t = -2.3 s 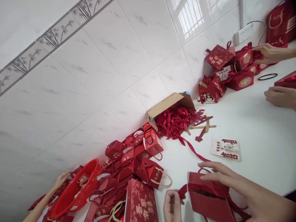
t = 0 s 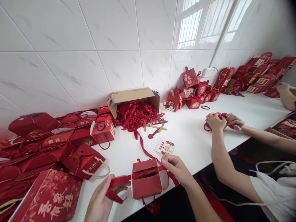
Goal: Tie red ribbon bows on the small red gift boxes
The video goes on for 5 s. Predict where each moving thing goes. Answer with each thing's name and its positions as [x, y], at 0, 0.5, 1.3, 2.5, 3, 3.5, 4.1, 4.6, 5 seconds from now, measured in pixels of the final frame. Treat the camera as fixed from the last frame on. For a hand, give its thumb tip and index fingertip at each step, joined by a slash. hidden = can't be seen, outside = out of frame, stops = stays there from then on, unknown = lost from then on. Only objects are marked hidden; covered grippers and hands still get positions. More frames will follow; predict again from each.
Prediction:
small red gift box with cord handle: [146, 179] [142, 180] [142, 180] [141, 180] [142, 179] [143, 179] [143, 180] [142, 180] [140, 181]
left hand: [113, 178]/[116, 176] [123, 177]/[115, 186] [127, 177]/[126, 180] [127, 176]/[127, 180] [116, 187]/[111, 188] [123, 190]/[126, 173] [134, 183]/[138, 171] [139, 182]/[141, 161] [115, 168]/[123, 158]
right hand: [162, 160]/[165, 170] [155, 165]/[168, 169] [154, 166]/[164, 174] [154, 165]/[161, 175] [169, 162]/[170, 166] [162, 180]/[156, 174] [147, 184]/[152, 155] [142, 192]/[143, 161] [163, 164]/[156, 155]

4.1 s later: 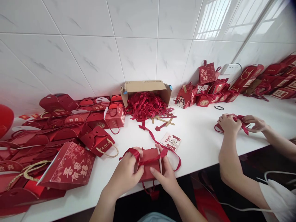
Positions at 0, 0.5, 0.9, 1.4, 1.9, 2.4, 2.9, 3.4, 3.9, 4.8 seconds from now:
small red gift box with cord handle: [149, 164] [148, 164] [146, 165] [147, 165] [147, 165] [147, 165] [147, 165] [145, 171] [143, 171] [143, 168]
red satin ribbon: [147, 160] [147, 156] [146, 159] [147, 156] [147, 157] [147, 156] [146, 158] [142, 163] [140, 165] [138, 149]
left hand: [141, 165]/[145, 156] [145, 165]/[148, 147] [125, 149]/[132, 142] [112, 154]/[115, 153] [111, 158]/[114, 153] [100, 159]/[99, 162] [83, 152]/[77, 159] [110, 132]/[109, 131] [114, 134]/[113, 129] [141, 150]/[132, 128]
right hand: [153, 168]/[159, 144] [147, 174]/[150, 148] [169, 154]/[163, 144] [177, 150]/[176, 148] [175, 153]/[180, 158] [181, 149]/[181, 143] [192, 141]/[190, 141] [171, 127]/[170, 130] [169, 125]/[168, 130] [140, 154]/[132, 147]

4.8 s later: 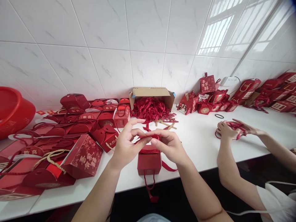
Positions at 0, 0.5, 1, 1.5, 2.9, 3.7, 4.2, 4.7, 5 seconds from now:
red satin ribbon: [148, 138] [145, 135] [147, 145] [150, 154] [150, 156] [151, 149] [149, 154] [147, 150] [150, 146]
left hand: [150, 140]/[144, 122] [141, 135]/[143, 126] [120, 141]/[112, 132] [121, 156]/[120, 153] [144, 156]/[138, 157] [150, 148]/[150, 147] [142, 148]/[141, 154] [140, 152]/[146, 154] [149, 137]/[152, 135]
right hand: [152, 140]/[145, 135] [157, 136]/[148, 139] [180, 141]/[176, 142] [188, 151]/[190, 146] [163, 151]/[168, 159] [157, 153]/[153, 146] [155, 153]/[150, 157] [151, 153]/[147, 154] [150, 153]/[149, 159]

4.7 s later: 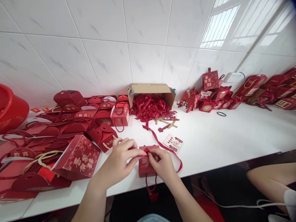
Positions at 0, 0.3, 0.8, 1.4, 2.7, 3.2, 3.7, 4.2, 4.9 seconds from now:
small red gift box with cord handle: [148, 162] [147, 162] [147, 162] [147, 162] [147, 169] stops
red satin ribbon: [147, 152] [149, 147] [148, 150] [148, 151] [149, 161] [147, 163] [149, 162] [148, 164] [149, 160]
left hand: [138, 154]/[145, 157] [148, 138]/[151, 136] [144, 153]/[145, 153] [145, 154]/[148, 155] [145, 160]/[147, 163] [142, 159]/[146, 160] [146, 153]/[147, 156] [148, 161]/[145, 164] [151, 154]/[148, 157]
right hand: [150, 154]/[146, 156] [149, 155]/[148, 161] [151, 153]/[154, 149] [152, 155]/[148, 155] [157, 165]/[151, 158] [154, 159]/[143, 159] [155, 163]/[144, 167] [154, 164]/[145, 169] [155, 159]/[150, 160]

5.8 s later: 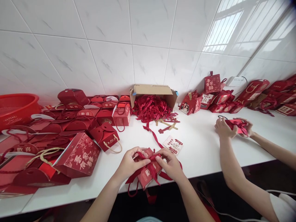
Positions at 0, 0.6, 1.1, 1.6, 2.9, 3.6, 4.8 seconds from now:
small red gift box with cord handle: [147, 168] [149, 171] [152, 178] [204, 113] stops
red satin ribbon: [151, 160] [150, 163] [149, 169] hidden hidden hidden hidden
red satin ribbon: [159, 143] [159, 143] [159, 143] [164, 149] [130, 147] [133, 149] [133, 149]
tan leather strap: hidden hidden [169, 127] [169, 127] hidden [176, 168] outside
left hand: [151, 160]/[146, 158] [151, 164]/[144, 166] [137, 171]/[139, 149] [124, 163]/[124, 153] [123, 156]/[115, 146] [150, 155]/[155, 147] outside
right hand: [157, 155]/[156, 154] [159, 154]/[159, 160] [159, 194]/[155, 153] [174, 152]/[176, 144] unknown

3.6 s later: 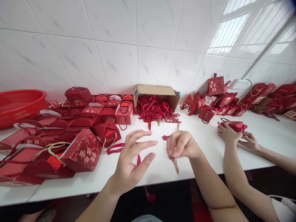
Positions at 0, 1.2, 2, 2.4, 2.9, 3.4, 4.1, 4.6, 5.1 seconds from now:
tan leather strap: [175, 165] outside outside outside [158, 208] [163, 166] [151, 129] [155, 126] [157, 127]
red floral gift box with gold characters: [83, 150] [83, 150] [83, 150] [83, 150] [100, 149] [133, 127] [148, 120] [151, 120] [153, 122]
left hand: [150, 153]/[156, 145] outside outside [98, 174]/[84, 170] [96, 150]/[84, 141] [126, 113]/[91, 72] [144, 111]/[142, 107] [147, 109]/[146, 107] [151, 111]/[151, 110]
right hand: [174, 161]/[173, 158] outside outside [217, 164]/[214, 160] [164, 178]/[167, 185] [160, 141]/[161, 145] [149, 118]/[151, 118] [152, 114]/[155, 111] [156, 111]/[161, 108]

